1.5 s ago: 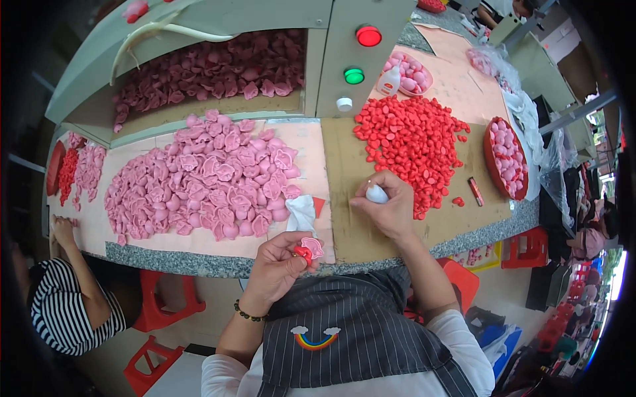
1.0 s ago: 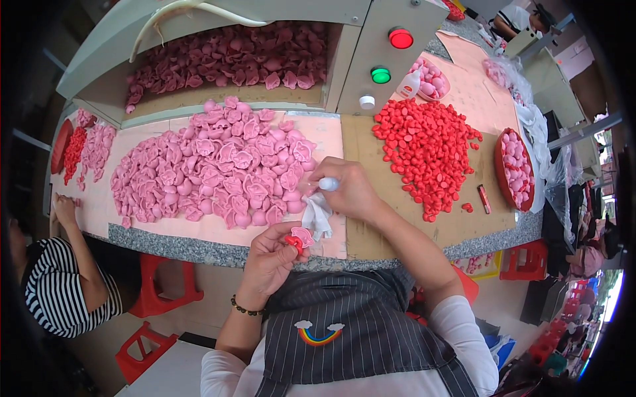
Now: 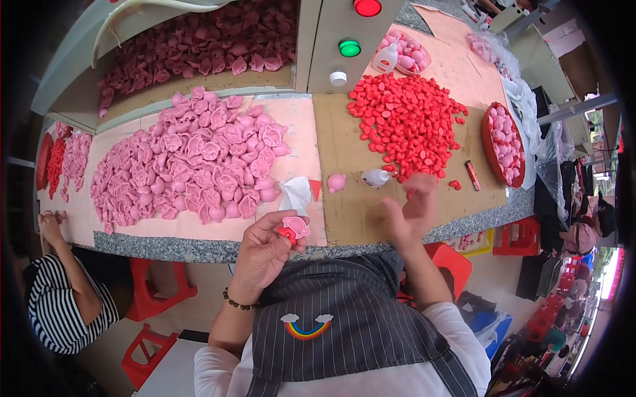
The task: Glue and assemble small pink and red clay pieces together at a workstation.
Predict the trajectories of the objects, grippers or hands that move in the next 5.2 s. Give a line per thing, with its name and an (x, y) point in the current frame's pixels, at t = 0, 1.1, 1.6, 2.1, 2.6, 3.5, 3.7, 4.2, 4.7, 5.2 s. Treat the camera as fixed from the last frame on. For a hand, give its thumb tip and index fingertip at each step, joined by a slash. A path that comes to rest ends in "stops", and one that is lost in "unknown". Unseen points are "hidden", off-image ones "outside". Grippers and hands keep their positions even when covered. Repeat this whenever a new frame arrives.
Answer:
pink shell with red feet: (293, 229) (310, 236) (318, 234) (317, 239) (319, 241) (320, 242) (321, 243) (317, 231) (321, 234) (331, 250)
pink half shell: (336, 183) (353, 211) (341, 231) (329, 240) (329, 240) (327, 239) (327, 240) (326, 229) (327, 229) (329, 242)
left hand: (285, 238)/(293, 210) (302, 244)/(309, 216) (308, 242)/(318, 217) (313, 246)/(323, 221) (319, 247)/(326, 223) (320, 254)/(323, 223) (320, 252)/(324, 225) (312, 231)/(323, 208) (316, 241)/(322, 217) (318, 249)/(325, 237)
right hand: (377, 198)/(399, 173) (370, 213)/(360, 197) (340, 240)/(341, 224) (332, 246)/(331, 234) (332, 247)/(331, 235) (333, 246)/(331, 237) (334, 247)/(330, 236) (330, 238)/(335, 225) (335, 238)/(341, 233) (338, 248)/(340, 239)

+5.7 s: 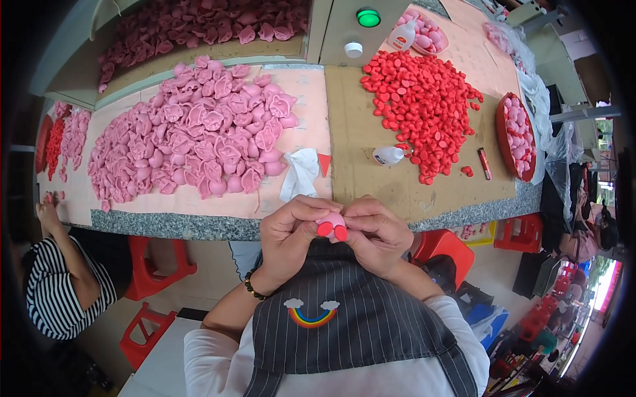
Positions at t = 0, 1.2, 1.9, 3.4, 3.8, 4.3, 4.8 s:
pink half shell: (333, 219) (331, 222) (325, 218) (334, 234) (324, 225) (332, 229) (331, 230)
left hand: (319, 224)/(325, 213) (325, 236)/(329, 212) (325, 233)/(327, 211) (324, 229)/(329, 221) (310, 217)/(316, 210) (318, 222)/(320, 217) (319, 223)/(319, 219)
right hand: (337, 232)/(345, 219) (336, 228)/(340, 214) (332, 226)/(337, 212) (326, 237)/(339, 210) (318, 230)/(331, 202) (321, 236)/(335, 208) (323, 236)/(334, 210)

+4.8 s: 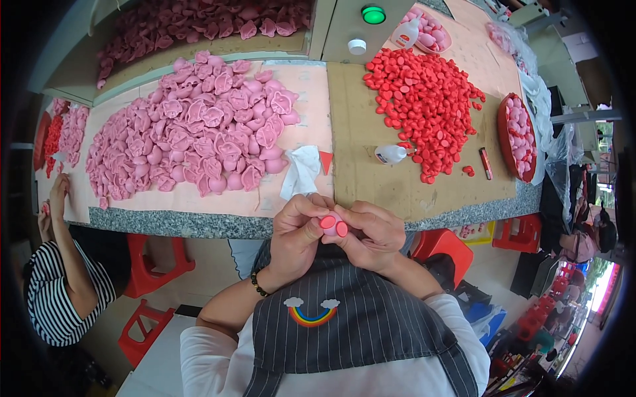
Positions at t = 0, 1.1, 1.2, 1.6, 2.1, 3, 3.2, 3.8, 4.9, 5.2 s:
pink shell with red feet: (333, 225) (311, 216) (312, 213) (317, 214) (325, 212) (324, 223) (326, 223) (280, 207) (316, 221) (314, 221)
pink half shell: (333, 229) (321, 217) (321, 215) (327, 217) (335, 211) (330, 227) (332, 227) (282, 207) (317, 223) (315, 222)
white tissue: (301, 170) (301, 170) (301, 170) (301, 170) (301, 170) (301, 170) (301, 170) (301, 170) (310, 194) (323, 206)
left hand: (320, 221)/(321, 218) (309, 228)/(315, 199) (303, 223)/(314, 198) (306, 222)/(317, 201) (322, 222)/(323, 198) (322, 229)/(328, 216) (322, 231)/(333, 210) (295, 219)/(290, 190) (324, 225)/(323, 195) (324, 221)/(313, 172)
right hand: (325, 235)/(336, 209) (319, 226)/(323, 202) (317, 228)/(325, 201) (318, 231)/(329, 202) (334, 224)/(336, 202) (329, 231)/(326, 205) (331, 231)/(329, 205) (318, 187)/(305, 164) (317, 205)/(316, 196) (337, 200)/(330, 188)

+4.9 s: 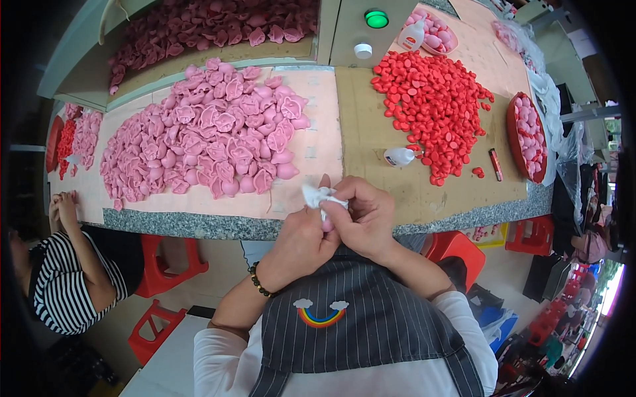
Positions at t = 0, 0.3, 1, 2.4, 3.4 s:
white tissue: (320, 197) (332, 209) (332, 225) (343, 220) (335, 230)
left hand: (334, 227)/(333, 198) (334, 223)/(322, 175) (330, 233)/(330, 209) (332, 236)/(328, 211) (330, 228)/(327, 214)
right hand: (326, 208)/(326, 199) (346, 203)/(338, 191) (346, 233)/(337, 209) (330, 233)/(329, 202) (346, 242)/(335, 214)

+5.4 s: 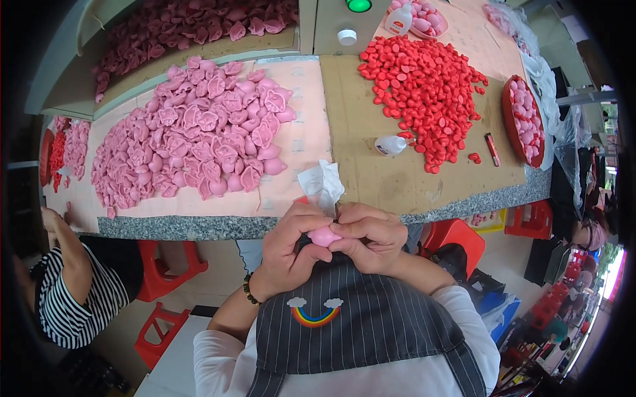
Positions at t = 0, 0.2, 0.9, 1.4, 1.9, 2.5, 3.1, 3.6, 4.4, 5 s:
pink shell with red feet: (322, 236) (322, 239) (319, 235) (304, 217) (307, 225) (302, 227) (308, 222) (319, 229) stops
pink half shell: (324, 237) (323, 241) (321, 237) (304, 218) (307, 226) (302, 229) (308, 223) (319, 231) stops
white tissue: (322, 184) (322, 184) (322, 184) (318, 185) (315, 204) (329, 187) (317, 203) (322, 188) stops
left hand: (336, 258)/(327, 221) (336, 260)/(326, 224) (336, 252)/(326, 223) (318, 222)/(310, 207) (323, 225)/(310, 205) (316, 229)/(305, 211) (322, 224)/(311, 207) (324, 239)/(315, 214) (321, 247)/(317, 226) (316, 243)/(313, 225)
right hand: (331, 245)/(336, 230) (330, 251)/(333, 233) (327, 247)/(332, 231) (337, 196)/(329, 191) (319, 216)/(321, 216) (349, 209)/(334, 206) (322, 203)/(322, 198) (326, 236)/(314, 208) (323, 244)/(323, 222) (318, 246)/(321, 221)

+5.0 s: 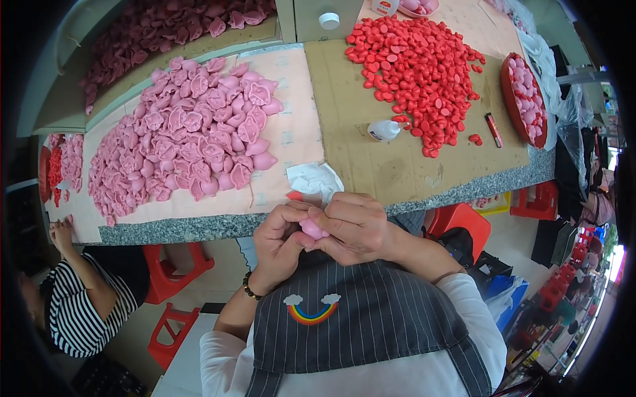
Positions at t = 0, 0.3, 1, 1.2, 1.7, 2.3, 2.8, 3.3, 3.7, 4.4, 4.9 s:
pink shell with red feet: (313, 228) (312, 234) (285, 224) (283, 227) hidden hidden (300, 208) (292, 205) (302, 209) (314, 214) (313, 226)
pink half shell: (314, 230) (313, 236) (282, 226) (281, 229) hidden hidden (300, 210) (291, 208) (300, 212) (315, 216) (319, 230)
white tissue: (316, 181) (316, 181) (311, 180) (317, 186) (295, 212) (301, 209) (298, 187) (311, 192) stops
left hand: (311, 238)/(307, 219) (313, 245)/(306, 216) (293, 231)/(290, 212) (288, 227)/(288, 213) (295, 227)/(301, 210) (308, 222)/(304, 203) (306, 209)/(295, 196) (300, 210)/(287, 196) (306, 222)/(299, 193) (311, 226)/(306, 204) (315, 240)/(311, 202)
right hand: (314, 240)/(314, 215) (315, 241)/(312, 219) (330, 203)/(321, 188) (327, 197)/(322, 188) (324, 229)/(304, 219) (316, 213)/(316, 211) (313, 185)/(316, 176) (318, 208)/(311, 182) (308, 220)/(303, 188) (317, 223)/(307, 197) (310, 239)/(310, 212)

